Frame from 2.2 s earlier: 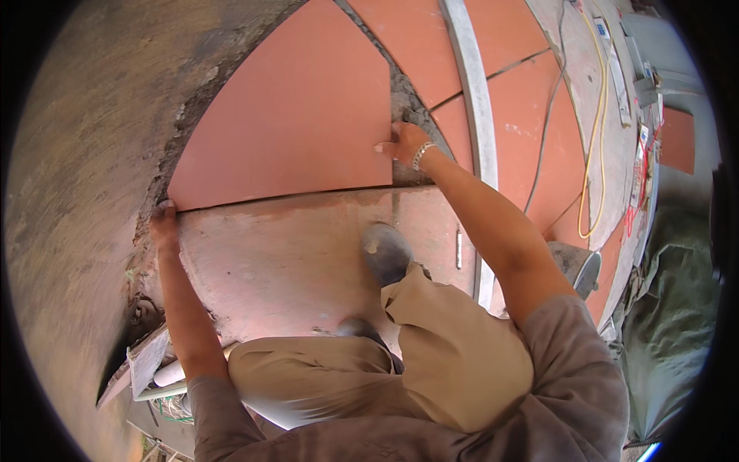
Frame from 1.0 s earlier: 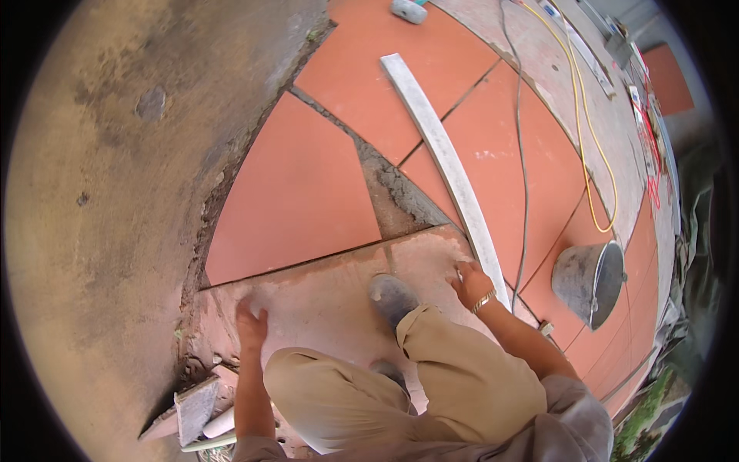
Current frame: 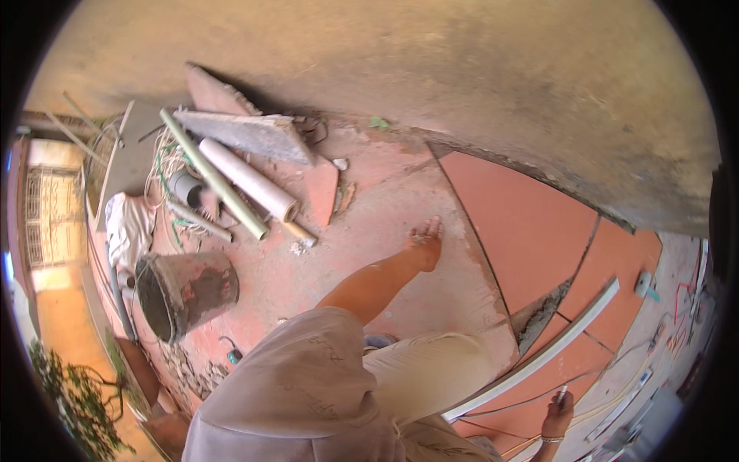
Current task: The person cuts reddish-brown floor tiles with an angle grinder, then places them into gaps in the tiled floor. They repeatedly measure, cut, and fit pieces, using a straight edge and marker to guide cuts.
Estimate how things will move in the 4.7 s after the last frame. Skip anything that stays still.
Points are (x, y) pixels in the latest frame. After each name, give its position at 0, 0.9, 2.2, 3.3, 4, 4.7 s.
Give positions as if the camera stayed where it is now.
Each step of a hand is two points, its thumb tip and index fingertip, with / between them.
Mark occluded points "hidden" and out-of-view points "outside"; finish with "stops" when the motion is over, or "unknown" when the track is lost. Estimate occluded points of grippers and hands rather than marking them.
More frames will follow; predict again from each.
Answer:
white marker pen: (561, 395) (470, 285) hidden hidden hidden hidden
large notched reddish-brown tile offcut: hidden (209, 427) (209, 427) (226, 436) (245, 435) (238, 441)
left hand: (427, 258)/(439, 227) (337, 375)/(332, 372) (272, 420)/(273, 419) (253, 455)/(254, 454) (286, 446)/(290, 441) (265, 453)/(267, 451)
right hand: (553, 403)/(556, 394) (469, 294)/(477, 282) (461, 266)/(458, 250) (396, 244)/(407, 238) (369, 269)/(381, 260) (378, 273)/(387, 265)

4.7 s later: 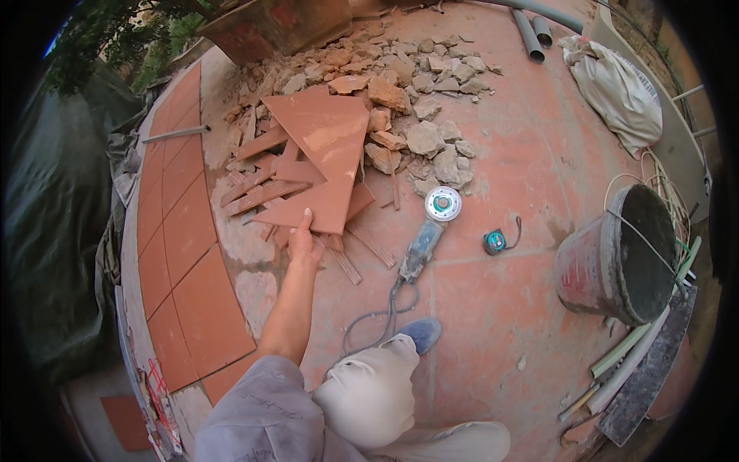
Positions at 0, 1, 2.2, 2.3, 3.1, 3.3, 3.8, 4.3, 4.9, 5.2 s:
large notched reddish-brown tile offcut: (327, 141) (315, 126) (570, 426) (563, 451) outside outside outside outside stops
left hand: (309, 209)/(309, 205) (291, 160)/(287, 156) unknown
right hand: (499, 426)/(499, 427) (486, 436)/(487, 436) outside/(570, 459) outside outside outside outside stops

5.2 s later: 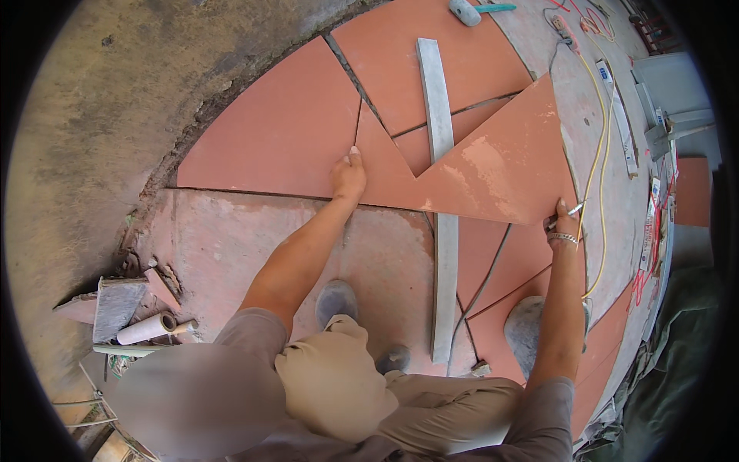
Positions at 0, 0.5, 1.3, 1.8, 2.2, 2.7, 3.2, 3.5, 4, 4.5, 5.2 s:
white marker pen: (569, 214) (563, 216) (558, 220) (553, 233) (444, 199) (203, 377) outside outside outside outside outside
large notched reddish-brown tile offcut: (494, 169) (496, 169) (497, 174) (481, 187) (238, 324) outside outside outside outside stops
left hand: (355, 149)/(355, 161) (351, 148)/(358, 164) (350, 149)/(354, 163) (300, 173)/(312, 180) (154, 346)/(163, 333) unknown
right hand: (560, 198)/(555, 201) (557, 199)/(553, 202) (552, 204)/(546, 207) (548, 215)/(542, 224) (437, 177)/(421, 171) (192, 328)/(185, 330) (180, 431)/(178, 429) outside outside outside (317, 423)/(297, 419)

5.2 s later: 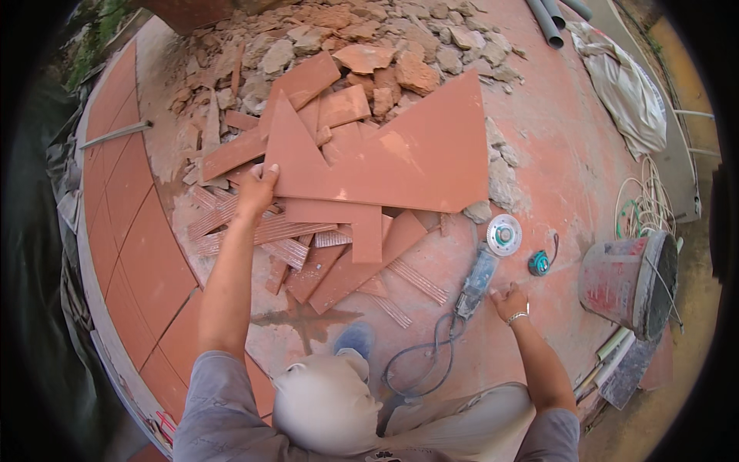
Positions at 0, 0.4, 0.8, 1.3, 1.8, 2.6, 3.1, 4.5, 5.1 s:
white marker pen: (525, 281) (525, 317) stops
large notched reddish-brown tile offcut: (418, 156) (411, 153) (390, 168) (390, 168) (424, 152) stops
blue angle grinder: (482, 271) (486, 262) (498, 254) (416, 225) (324, 195) (317, 199) (318, 198) (333, 223) (338, 227)
left hand: (276, 166)/(277, 167) (276, 173)/(261, 166) (337, 231)/(327, 199) (393, 303)/(405, 266) (265, 164)/(251, 160) (271, 159)/(275, 163) stops
right hand: (492, 294)/(513, 281) (462, 283)/(497, 281) (485, 256)/(488, 255) (413, 241)/(407, 225) (328, 250)/(348, 196) (324, 250)/(341, 201) (326, 251)/(344, 202) (340, 276)/(356, 225) (343, 279)/(360, 228)

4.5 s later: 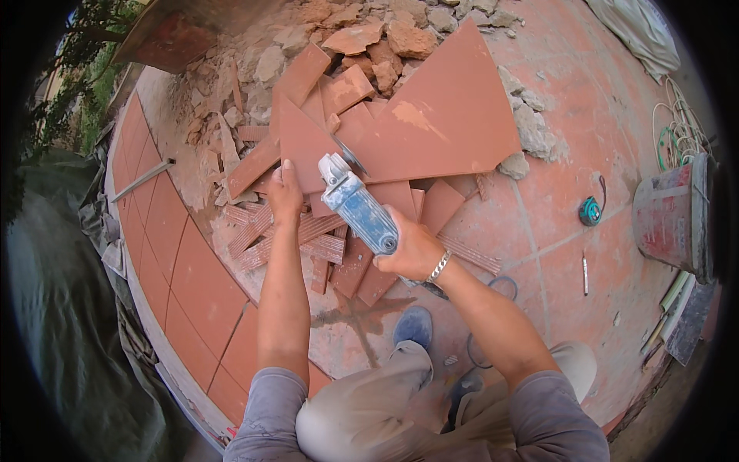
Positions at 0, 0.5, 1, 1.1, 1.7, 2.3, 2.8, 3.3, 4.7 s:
blue angle grinder: (358, 206) (364, 209) (369, 215) (370, 214) (373, 217) (364, 206) (351, 192) (351, 193) (360, 212)
left hand: (287, 161)/(295, 165) (287, 157)/(293, 160) (287, 157)/(295, 159) (287, 157)/(295, 159) (288, 156)/(296, 158) (287, 157)/(295, 158) (289, 157)/(296, 158) (289, 159)/(297, 161) (294, 169)/(307, 173)
right hand: (380, 260)/(389, 204) (384, 262)/(393, 207) (390, 267)/(397, 211) (391, 268)/(398, 212) (395, 270)/(402, 218) (383, 262)/(391, 208) (371, 247)/(379, 198) (370, 244)/(377, 196) (386, 262)/(392, 212)

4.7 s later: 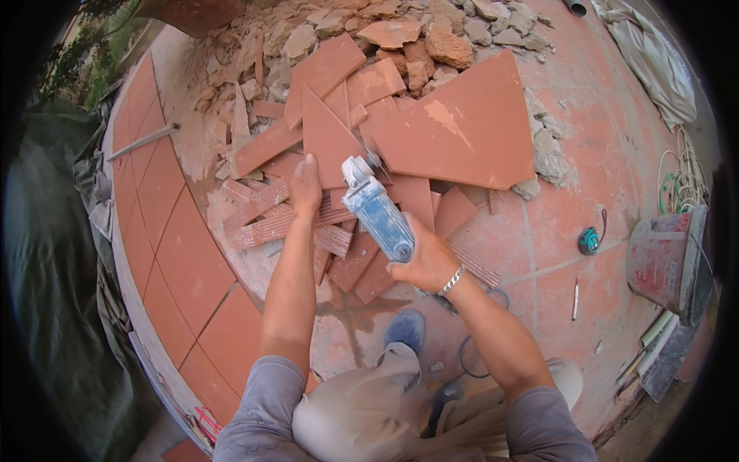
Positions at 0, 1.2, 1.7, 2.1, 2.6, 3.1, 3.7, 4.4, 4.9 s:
small triangular reddish-brown tile piece: (329, 144) (333, 149) (333, 149) (333, 149) (314, 143) (273, 92) hidden outside outside
blue angle grinder: (376, 211) (456, 180) (509, 197) (565, 229) (599, 306) (594, 320) (594, 320) (594, 320) hidden
left hand: (308, 156)/(320, 163) (405, 249)/(397, 201) (475, 298)/(488, 235) (374, 197)/(350, 158) (299, 153)/(303, 157) (242, 126)/(261, 106) unknown
right hand: (394, 265)/(405, 215) (452, 245)/(452, 197) (507, 225)/(492, 202) (542, 280)/(575, 238) (571, 328)/(597, 321) (559, 348)/(583, 347) (469, 430)/(482, 435) (481, 445)/(482, 444) outside

